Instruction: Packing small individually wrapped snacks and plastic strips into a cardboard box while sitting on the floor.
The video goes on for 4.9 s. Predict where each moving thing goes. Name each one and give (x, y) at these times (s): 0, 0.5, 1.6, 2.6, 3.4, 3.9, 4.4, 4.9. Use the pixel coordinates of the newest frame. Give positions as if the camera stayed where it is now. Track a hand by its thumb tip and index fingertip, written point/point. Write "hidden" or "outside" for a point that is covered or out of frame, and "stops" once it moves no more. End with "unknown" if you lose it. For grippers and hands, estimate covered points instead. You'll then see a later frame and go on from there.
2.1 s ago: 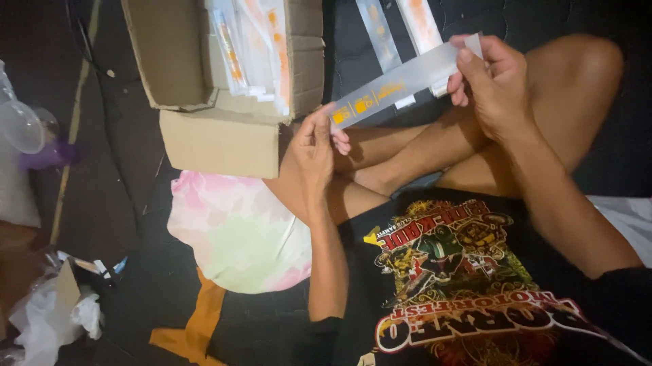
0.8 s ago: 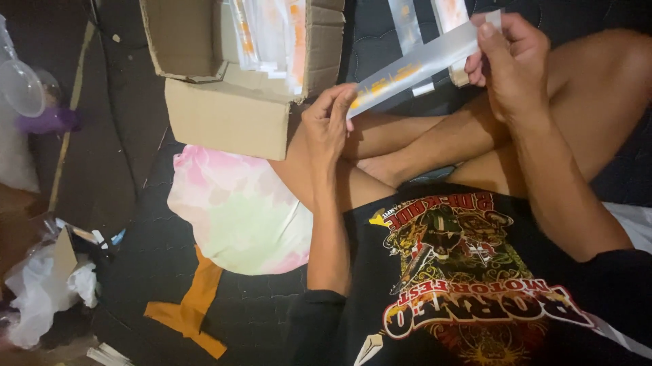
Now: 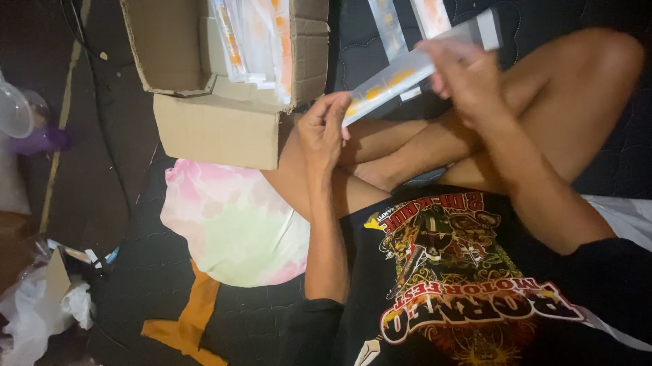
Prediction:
translucent plastic sleeve with orange print: (416, 68) (408, 67) (405, 72) (420, 77) (401, 64) (416, 48) (408, 59) (394, 39)
left hand: (345, 101)/(350, 98) (334, 103)/(348, 97) (334, 108)/(338, 93) (404, 84)/(408, 77) (330, 94)/(337, 91) (361, 73)/(365, 69) (331, 92)/(337, 89) (339, 96)/(313, 59)
right hand: (433, 49)/(422, 46) (454, 32)/(442, 33) (494, 33)/(469, 29) (457, 46)/(459, 34) (459, 26)/(458, 17) (383, 77)/(369, 67) (461, 31)/(446, 29) (448, 59)/(449, 49)

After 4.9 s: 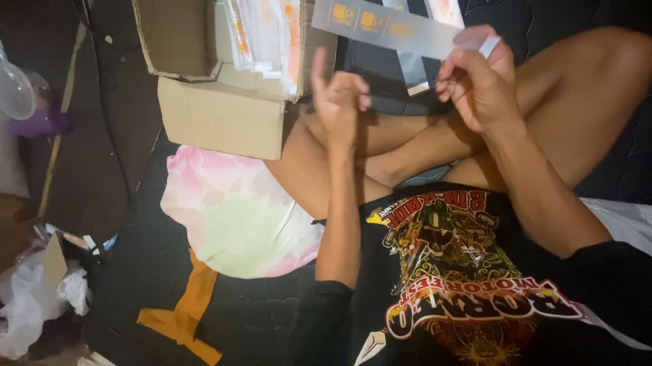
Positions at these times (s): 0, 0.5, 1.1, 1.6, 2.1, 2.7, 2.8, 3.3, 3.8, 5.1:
translucent plastic sleeve with orange print: (403, 32) (386, 71) (396, 69) (379, 64) (393, 77) (415, 80) (418, 76) (410, 69) (408, 73) (413, 88)
left hand: (345, 87)/(319, 50) (382, 73)/(387, 53) (330, 77)/(332, 58) (317, 73)/(299, 45) (379, 76)/(387, 63) (396, 103)/(402, 100) (380, 105)/(388, 102) (363, 100)/(369, 102) (362, 102)/(368, 105) (417, 117)/(421, 117)
right hand: (457, 53)/(459, 43) (437, 82)/(437, 68) (455, 71)/(455, 62) (450, 103)/(436, 78) (424, 67)/(414, 44) (463, 8)/(463, 14) (476, 1)/(477, 10) (474, 11)/(465, 23) (418, 56)/(403, 54) (417, 16)/(418, 17)

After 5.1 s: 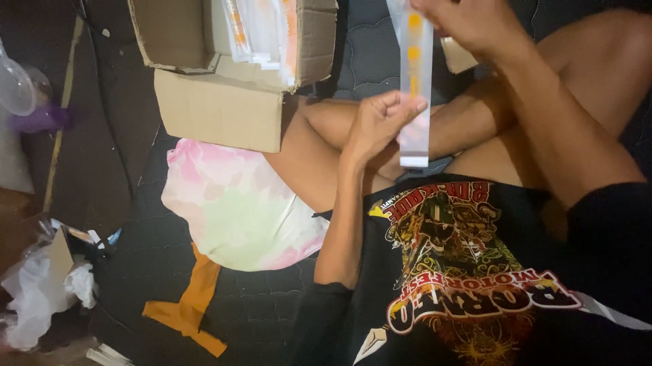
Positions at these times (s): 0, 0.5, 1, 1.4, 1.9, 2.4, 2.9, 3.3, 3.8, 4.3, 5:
translucent plastic sleeve with orange print: (415, 79) (412, 76) (393, 47) (412, 57) (394, 63) (403, 77) (398, 74) (369, 67) (378, 63) (413, 41) (436, 48)
left hand: (419, 109)/(423, 109) (419, 120)/(424, 118) (398, 96)/(393, 84) (388, 84)/(388, 58) (362, 63)/(354, 49) (394, 62)/(402, 56) (380, 44)/(394, 30) (327, 31)/(342, 19) (341, 25)/(346, 14) (376, 67)/(376, 61) (427, 99)/(416, 73)
right hand: (419, 4)/(420, 6) (409, 8)/(410, 9) outside/(416, 5) (434, 21)/(423, 12) (450, 62)/(436, 30) (403, 81)/(404, 84) (399, 76)/(394, 81) (417, 117)/(413, 117) (427, 118)/(424, 116) (465, 13)/outside (433, 12)/outside

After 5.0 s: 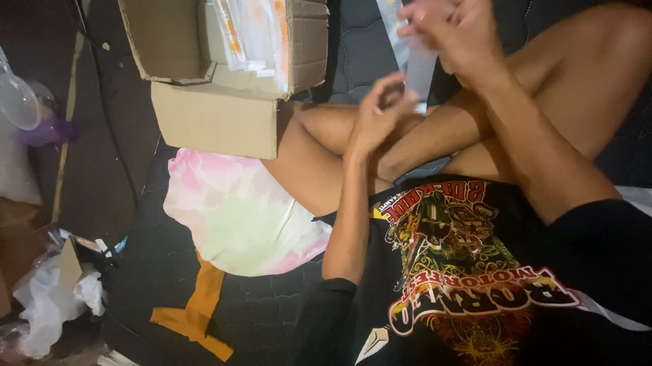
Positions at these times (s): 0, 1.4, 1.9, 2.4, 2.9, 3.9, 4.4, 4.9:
translucent plastic sleeve with orange print: (422, 51) (398, 27) (392, 23) (387, 17) stops
translucent plastic sleeve with orange print: hidden hidden hidden hidden outside (382, 1) (405, 36) (384, 68)
left hand: (415, 101)/(405, 75) (371, 36)/(378, 35) (394, 42)/(381, 40) (388, 43)/(378, 34) (291, 32)/(278, 25) (394, 53)/(386, 30) (377, 82)/(378, 75) (357, 90)/(358, 84)
right hand: (416, 16)/(416, 3) (411, 20)/(408, 13) (411, 25)/(407, 18) (414, 35)/(404, 25) (307, 46)/(303, 6) (432, 1)/outside (422, 28)/(422, 18) (431, 26)/(438, 0)

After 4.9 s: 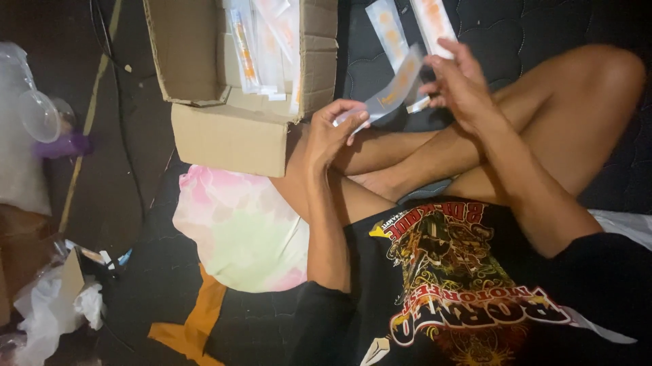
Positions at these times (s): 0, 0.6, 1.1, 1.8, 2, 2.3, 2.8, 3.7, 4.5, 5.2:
translucent plastic sleeve with orange print: (389, 98) (394, 78) (393, 80) (398, 80) (397, 83) (404, 96) (399, 81) (436, 75) (396, 82) (401, 77)
left hand: (364, 116)/(364, 111) (345, 102)/(335, 94) (342, 102)/(336, 97) (358, 113)/(332, 78) (404, 88)/(388, 55) (415, 86)/(414, 84) (347, 96)/(350, 95) (376, 87)/(381, 84) (344, 99)/(345, 98) (332, 96)/(333, 95)
right hand: (433, 62)/(439, 40) (453, 53)/(442, 54) (457, 48)/(454, 44) (466, 47)/(458, 43) (438, 70)/(434, 62) (441, 66)/(434, 63) (472, 46)/(465, 42) (388, 82)/(385, 101) (461, 51)/(446, 50) (471, 49)/(456, 47)

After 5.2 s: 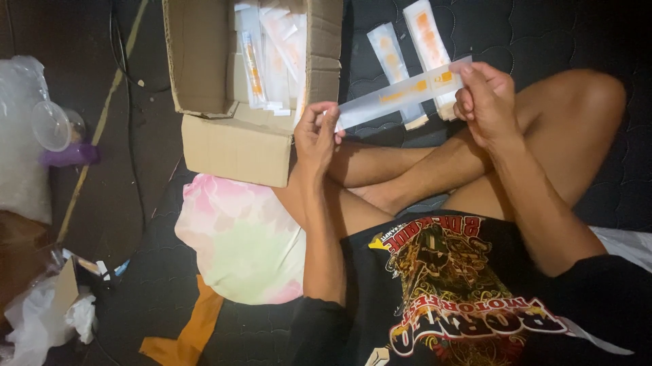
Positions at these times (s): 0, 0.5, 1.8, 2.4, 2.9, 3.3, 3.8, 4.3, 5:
translucent plastic sleeve with orange print: (399, 95) (400, 95) (418, 94) (413, 95) (384, 97) (393, 94) (399, 114) (406, 95) (395, 93)
left hand: (335, 111)/(336, 110) (343, 117)/(339, 110) (351, 117)/(353, 112) (350, 117)/(351, 113) (324, 115)/(327, 112) (330, 117)/(332, 113) (405, 98)/(407, 97) (345, 115)/(353, 120) (337, 117)/(344, 119)
right hand: (464, 71)/(451, 69) (466, 66)/(453, 67) (392, 97)/(382, 101) (392, 97)/(383, 98) (431, 69)/(419, 66) (443, 70)/(441, 62) (430, 83)/(414, 83) (476, 54)/(455, 56) (438, 72)/(424, 68)

